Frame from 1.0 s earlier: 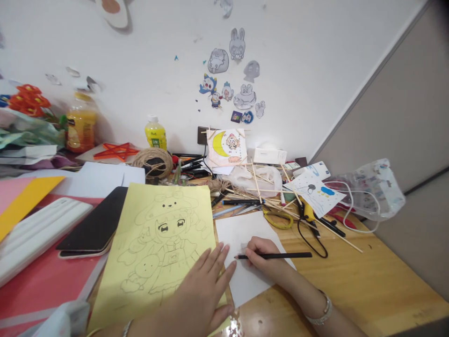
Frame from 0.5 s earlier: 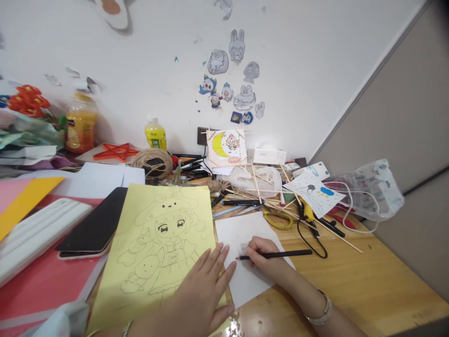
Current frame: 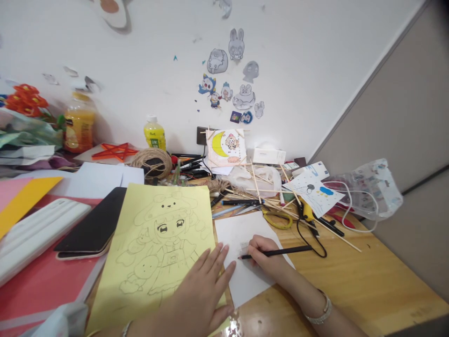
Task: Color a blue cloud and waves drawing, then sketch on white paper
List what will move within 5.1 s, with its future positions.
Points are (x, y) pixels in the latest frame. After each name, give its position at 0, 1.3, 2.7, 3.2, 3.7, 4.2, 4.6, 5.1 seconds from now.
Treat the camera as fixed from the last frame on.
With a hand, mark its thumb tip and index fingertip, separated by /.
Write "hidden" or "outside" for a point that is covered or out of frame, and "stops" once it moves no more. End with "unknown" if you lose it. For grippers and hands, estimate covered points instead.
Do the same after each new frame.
black pencil: (275, 253) (274, 272) (270, 262) (272, 257) (278, 256) (277, 256) (271, 263) (277, 256)
left hand: (226, 305)/(237, 265) (229, 309)/(239, 266) (227, 309)/(243, 270) (227, 308)/(242, 272) (228, 308)/(242, 273) (227, 308)/(243, 274) (226, 305)/(245, 272) (225, 306)/(242, 275)
right hand: (249, 248)/(256, 258) (241, 253)/(249, 267) (239, 257)/(247, 266) (243, 255)/(252, 265) (249, 250)/(257, 259) (248, 251)/(257, 262) (242, 258)/(249, 269) (248, 254)/(257, 265)

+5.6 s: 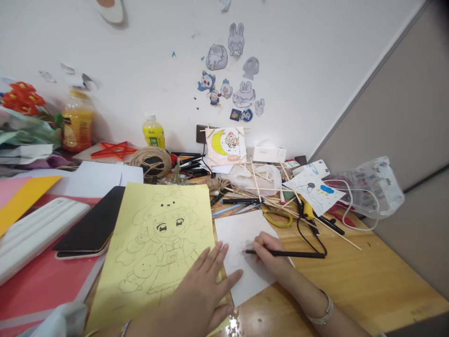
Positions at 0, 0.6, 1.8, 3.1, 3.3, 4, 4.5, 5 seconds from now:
black pencil: (284, 254) (303, 257) (274, 268) (275, 264) (273, 270) (269, 269) (269, 269) (271, 265)
left hand: (226, 305)/(242, 272) (229, 314)/(239, 271) (232, 311)/(243, 271) (230, 308)/(242, 271) (231, 312)/(244, 273) stops
right hand: (254, 241)/(261, 253) (274, 222)/(274, 222) (237, 258)/(246, 273) (242, 256)/(250, 270) (237, 258)/(246, 275) (235, 264)/(245, 275) (236, 265)/(246, 276) (239, 263)/(249, 272)

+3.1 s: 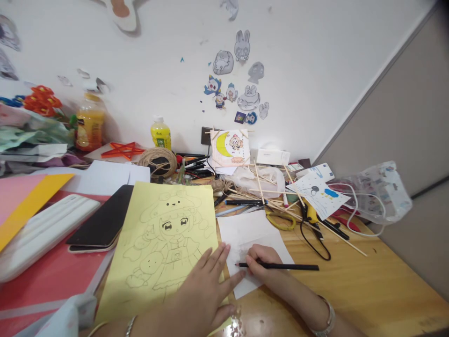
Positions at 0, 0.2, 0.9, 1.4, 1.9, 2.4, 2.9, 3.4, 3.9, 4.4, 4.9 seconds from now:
black pencil: (277, 266) (276, 272) (272, 270) (271, 270) (273, 266) (278, 262) (277, 265) (276, 265) (325, 248) (317, 242) (292, 239)
left hand: (232, 308)/(244, 272) (233, 312)/(246, 274) (231, 315)/(246, 275) (232, 315)/(248, 274) (230, 313)/(249, 275) (230, 315)/(246, 279) (231, 314)/(247, 279) (229, 313)/(248, 278) (235, 333)/(241, 273) (225, 276)/(218, 241) (218, 262)/(224, 240)
right hand: (244, 256)/(252, 271) (240, 258)/(249, 275) (238, 264)/(248, 276) (238, 265)/(248, 277) (242, 263)/(252, 272) (248, 258)/(256, 268) (248, 256)/(255, 268) (248, 261)/(255, 271) (293, 219)/(294, 231) (293, 215)/(284, 220) (276, 220)/(265, 227)

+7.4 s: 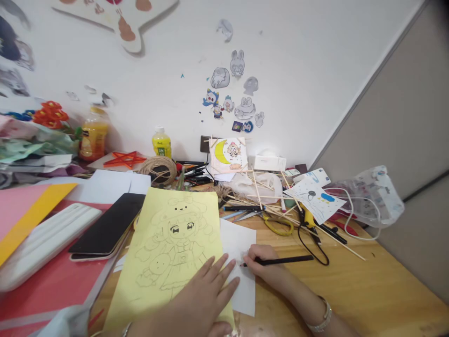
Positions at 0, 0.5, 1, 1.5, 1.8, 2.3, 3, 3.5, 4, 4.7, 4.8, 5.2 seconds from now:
black pencil: (278, 261) (278, 254) (282, 258) (281, 258) (282, 256) (279, 261) (284, 259) (289, 265) (280, 261) stops
right hand: (245, 258)/(255, 267) (247, 255)/(259, 265) (250, 248)/(262, 260) (249, 248)/(262, 260) (251, 249)/(263, 263) (247, 258)/(259, 269) (252, 252)/(263, 264) (250, 251)/(256, 261) (247, 255)/(258, 266) (249, 254)/(260, 267) (249, 253)/(261, 266) (250, 251)/(262, 263)

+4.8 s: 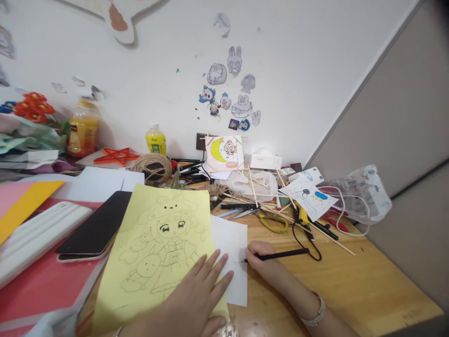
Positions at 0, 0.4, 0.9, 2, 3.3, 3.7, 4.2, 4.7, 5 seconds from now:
black pencil: (276, 256) (276, 256) (277, 261) (274, 254) (279, 258) (278, 257) (278, 253) (276, 254) (287, 249)

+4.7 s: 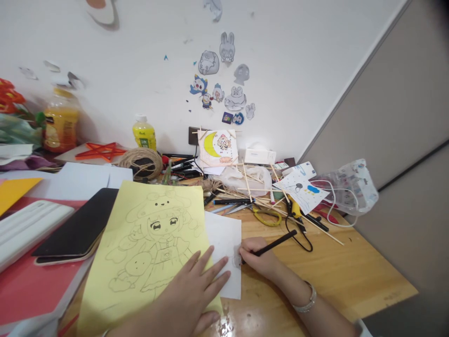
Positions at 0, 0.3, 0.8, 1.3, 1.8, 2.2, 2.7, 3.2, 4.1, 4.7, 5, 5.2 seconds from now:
black pencil: (269, 247) (280, 242) (267, 248) (282, 254) (268, 250) (268, 253) (261, 258) (257, 263) (261, 265) (298, 246) (294, 236) (281, 226)
white sketch paper: (212, 253) (212, 253) (212, 253) (214, 257) (228, 234) (232, 238) (227, 243) (225, 243) (229, 262) (239, 266) stops
yellow paper with girl drawing: (156, 253) (156, 253) (156, 253) (156, 253) (153, 242) (152, 244) (152, 252) (152, 252) (158, 252) stops
left hand: (213, 312)/(231, 277) (213, 313)/(231, 276) (214, 312)/(232, 275) (212, 312)/(230, 282) (205, 286)/(207, 247) (208, 284)/(204, 246) (211, 286)/(216, 257) (203, 291)/(215, 265) (215, 303)/(222, 268) (216, 309)/(225, 269) (216, 318)/(227, 277) (218, 322)/(226, 281)
right hand: (240, 250)/(247, 263) (246, 241)/(251, 254) (239, 253)/(249, 264) (244, 237)/(240, 242) (246, 236)/(244, 219) (248, 246)/(244, 221) (244, 261)/(240, 225) (236, 257)/(232, 229) (240, 255)/(232, 236) (256, 226)/(253, 233) (254, 225)/(258, 233) (241, 227)/(252, 236)

